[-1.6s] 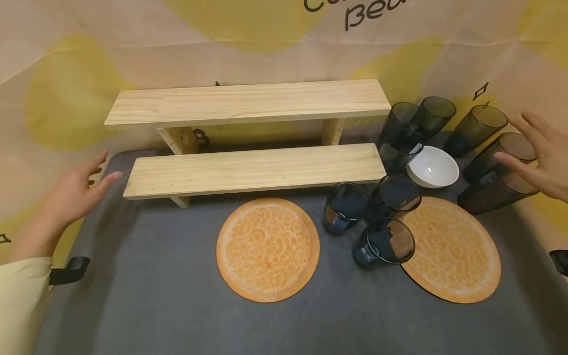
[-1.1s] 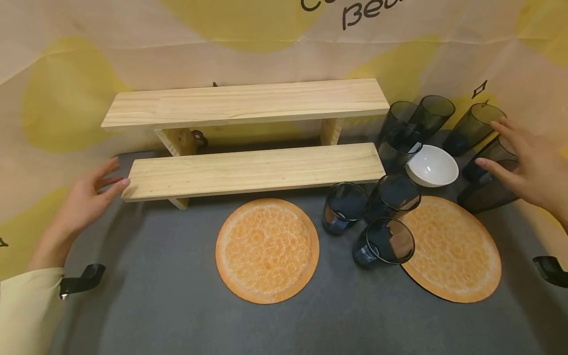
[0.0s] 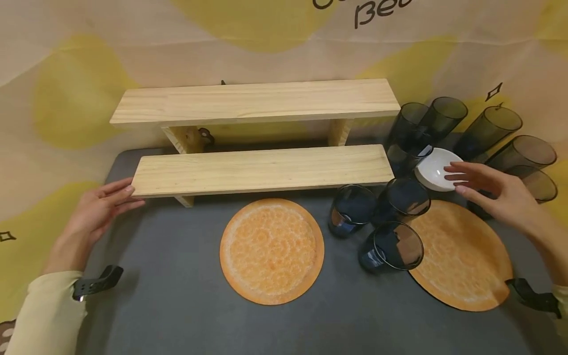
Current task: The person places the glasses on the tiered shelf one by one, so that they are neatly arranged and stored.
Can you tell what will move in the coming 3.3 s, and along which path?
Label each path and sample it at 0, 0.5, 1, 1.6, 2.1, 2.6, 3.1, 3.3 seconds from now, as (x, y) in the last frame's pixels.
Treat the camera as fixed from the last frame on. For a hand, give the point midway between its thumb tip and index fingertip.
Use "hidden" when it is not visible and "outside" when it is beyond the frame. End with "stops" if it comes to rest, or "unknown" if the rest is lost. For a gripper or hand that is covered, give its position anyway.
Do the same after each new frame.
tall smoky gray glass: (402, 203) (402, 203) (402, 203) (401, 204) (401, 203) (416, 191) (425, 166) (415, 153)
right hand: (450, 178) (423, 191) (412, 198) (411, 198) (413, 196) (431, 184) (441, 155) (432, 142)

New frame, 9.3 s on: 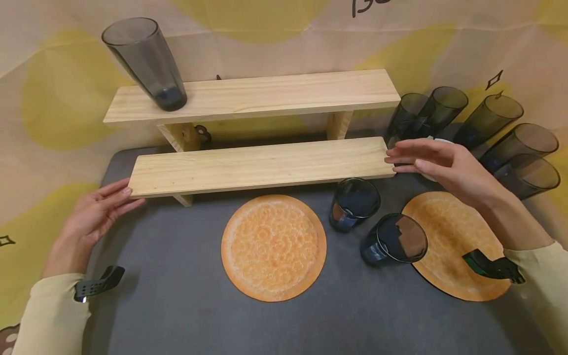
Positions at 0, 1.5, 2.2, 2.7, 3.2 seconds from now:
tall smoky gray glass: (394, 240) (394, 241) (391, 245) (411, 231) (396, 190)
right hand: (403, 155) (400, 239) (399, 243) (421, 224) (411, 178)

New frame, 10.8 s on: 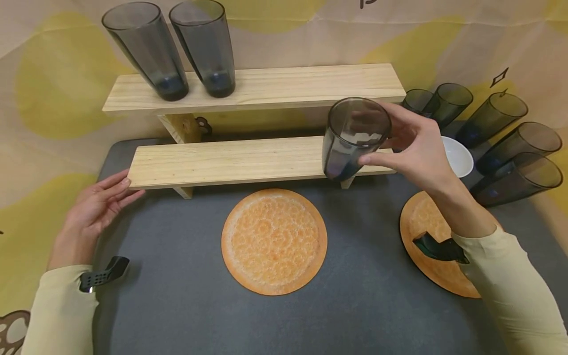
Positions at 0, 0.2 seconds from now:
tall smoky gray glass: (354, 139) (342, 121)
right hand: (358, 131) (347, 111)

